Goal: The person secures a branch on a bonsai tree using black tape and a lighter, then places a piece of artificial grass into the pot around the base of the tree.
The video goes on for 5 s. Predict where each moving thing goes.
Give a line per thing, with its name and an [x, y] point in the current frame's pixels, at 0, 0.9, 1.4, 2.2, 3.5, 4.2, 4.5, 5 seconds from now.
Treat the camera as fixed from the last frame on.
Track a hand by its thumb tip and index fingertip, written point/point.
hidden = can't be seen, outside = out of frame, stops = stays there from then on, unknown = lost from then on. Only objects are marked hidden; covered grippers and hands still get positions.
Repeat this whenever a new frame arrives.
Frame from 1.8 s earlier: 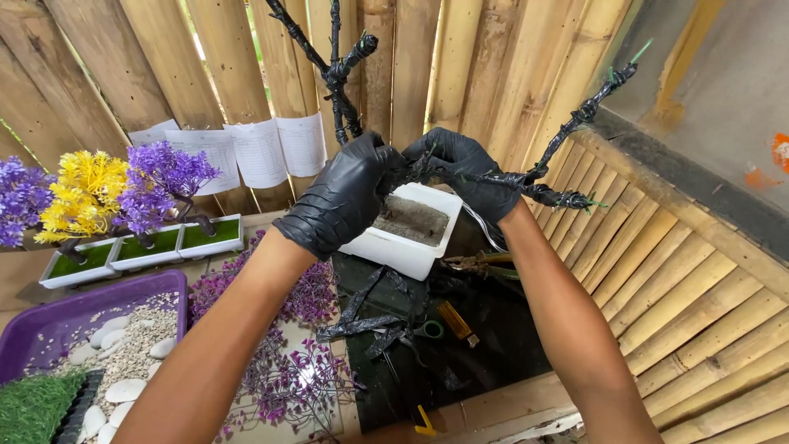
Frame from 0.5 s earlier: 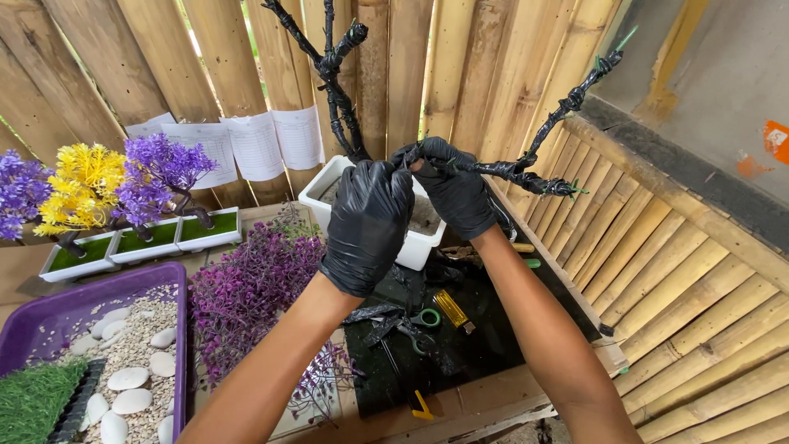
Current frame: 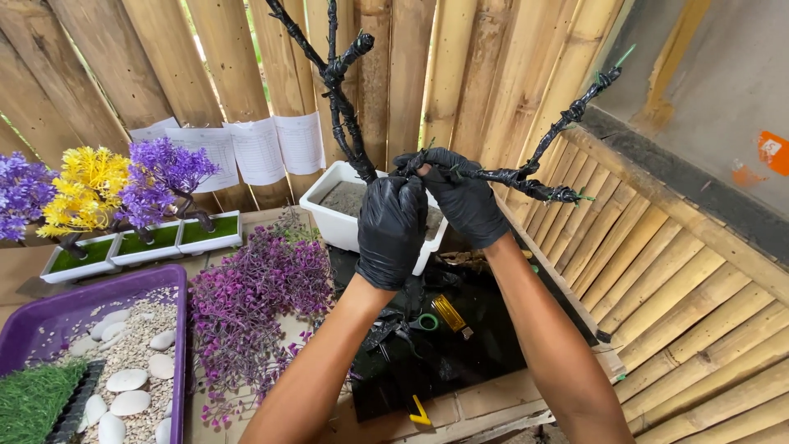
black-wrapped bonsai tree in white pot: [365, 175] [362, 169] stops
short strip of black tape: [404, 170] [413, 170] [411, 169] [426, 165] [429, 158] [430, 162] [436, 164] [437, 163]
left hand: [423, 183]/[416, 181] [420, 193]/[419, 176] [404, 192]/[417, 176] [419, 166]/[419, 149] [425, 165]/[426, 150] [425, 164]/[425, 150] [430, 164]/[434, 145] [429, 164]/[434, 148]
right hand: [394, 167]/[399, 152] [398, 171]/[407, 163] [412, 177]/[413, 170] [420, 163]/[430, 150] [443, 204]/[463, 192] [426, 176]/[431, 171] [430, 176]/[440, 165] [435, 179]/[440, 173]

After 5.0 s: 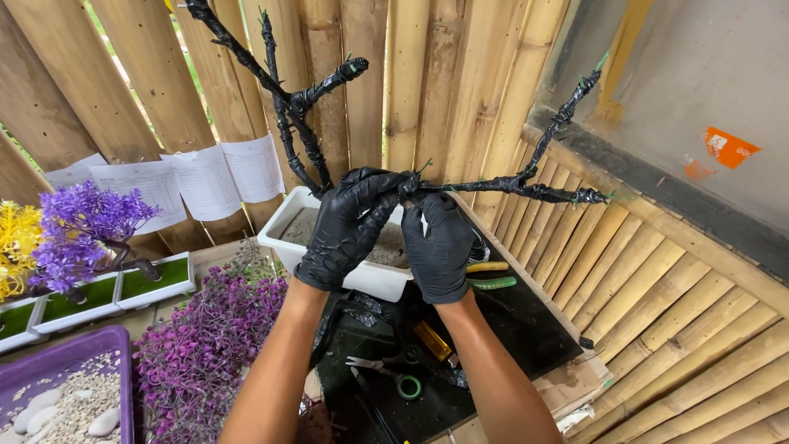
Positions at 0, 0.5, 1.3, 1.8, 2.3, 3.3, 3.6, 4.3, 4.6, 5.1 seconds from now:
black-wrapped bonsai tree in white pot: [323, 195] [321, 195] [319, 192] [319, 191] [319, 194] [325, 190] [322, 193] [357, 236] stops
right hand: [408, 202]/[412, 195] [412, 205]/[419, 196] [410, 186]/[395, 196] [407, 191]/[406, 198] [404, 189]/[404, 200] [406, 190]/[399, 196] [399, 194]/[398, 195] [408, 192]/[402, 188] [423, 195]/[409, 193] [418, 216]/[431, 199]

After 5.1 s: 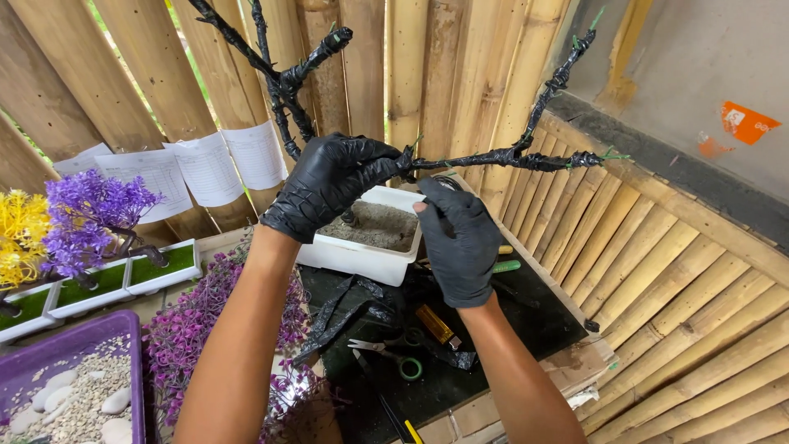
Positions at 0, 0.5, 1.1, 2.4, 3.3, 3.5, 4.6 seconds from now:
short strip of black tape: [407, 166] [402, 171] [401, 178] [392, 178] [396, 174] stops
right hand: [412, 198]/[425, 180] [392, 182]/[402, 174] [398, 189]/[397, 202] [389, 185]/[387, 193] [400, 185]/[392, 203] [403, 188]/[407, 205] [449, 331]/[457, 325]

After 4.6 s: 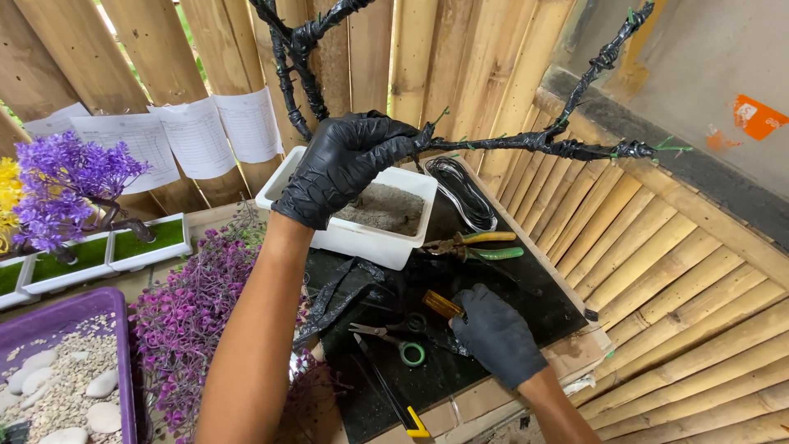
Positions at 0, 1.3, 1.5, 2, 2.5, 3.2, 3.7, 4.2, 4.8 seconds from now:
amber lighter: [444, 306] [452, 204] [437, 195] [434, 192] [462, 223] [445, 186] [429, 176] [436, 168] [438, 170]
left hand: [413, 144]/[419, 134] [420, 144]/[417, 112] [419, 143]/[415, 111] [420, 146]/[416, 114] [419, 148]/[414, 112] [414, 147]/[409, 114] [416, 147]/[411, 113] [415, 147]/[410, 112] [417, 149]/[405, 107]
right hand: [453, 320]/[460, 313] [424, 198]/[432, 203] [415, 201]/[426, 190] [415, 194]/[427, 195] [443, 211]/[440, 209] [456, 206]/[476, 209] [433, 191]/[447, 198] [449, 171]/[459, 170] [461, 162]/[465, 161]

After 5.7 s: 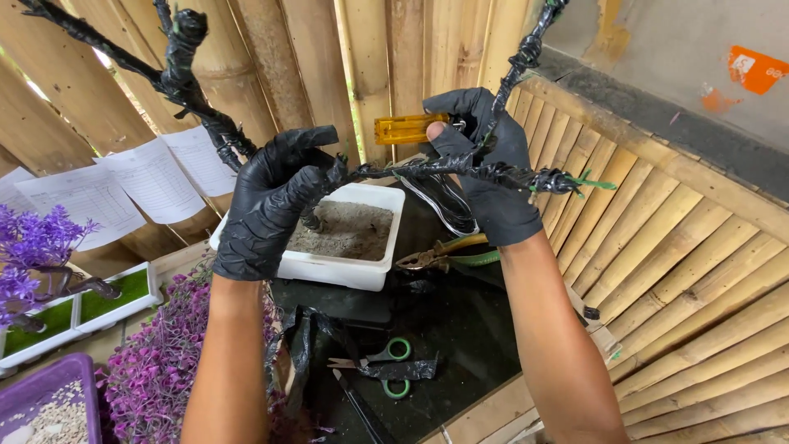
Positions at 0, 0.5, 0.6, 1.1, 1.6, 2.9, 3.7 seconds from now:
amber lighter: [413, 128] [475, 242] [472, 273] [448, 329] stops
left hand: [331, 169]/[331, 133] [281, 124]/[319, 131] [276, 149]/[313, 158] [165, 397]/[191, 317] [244, 366]/[238, 326] [286, 254]/[230, 230] [239, 309]/[225, 262]
right hand: [419, 122]/[432, 100] [476, 246]/[498, 224] [471, 281]/[485, 262] [458, 367]/[452, 354] [467, 364]/[458, 342] [372, 252]/[391, 211] [385, 236]/[388, 190]

